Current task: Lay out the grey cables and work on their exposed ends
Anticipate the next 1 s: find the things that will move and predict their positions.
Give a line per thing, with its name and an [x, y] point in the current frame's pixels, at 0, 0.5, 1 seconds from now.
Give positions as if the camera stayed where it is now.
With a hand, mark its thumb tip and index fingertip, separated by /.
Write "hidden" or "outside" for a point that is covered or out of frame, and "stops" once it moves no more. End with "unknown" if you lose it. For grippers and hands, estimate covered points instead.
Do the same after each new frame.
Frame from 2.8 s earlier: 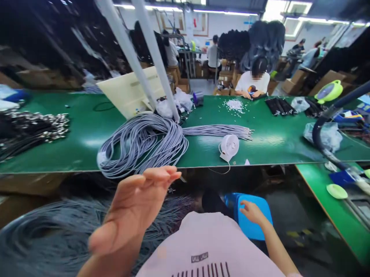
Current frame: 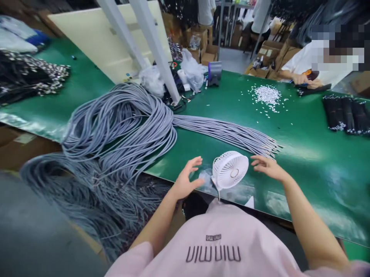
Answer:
small white desk fan: [230, 170] [201, 157] [211, 169]
left hand: [203, 179]/[200, 158] [205, 171]/[188, 153] [240, 194]/[238, 184]
right hand: [255, 167]/[250, 159] [236, 164]/[234, 157] [252, 172]/[252, 163]

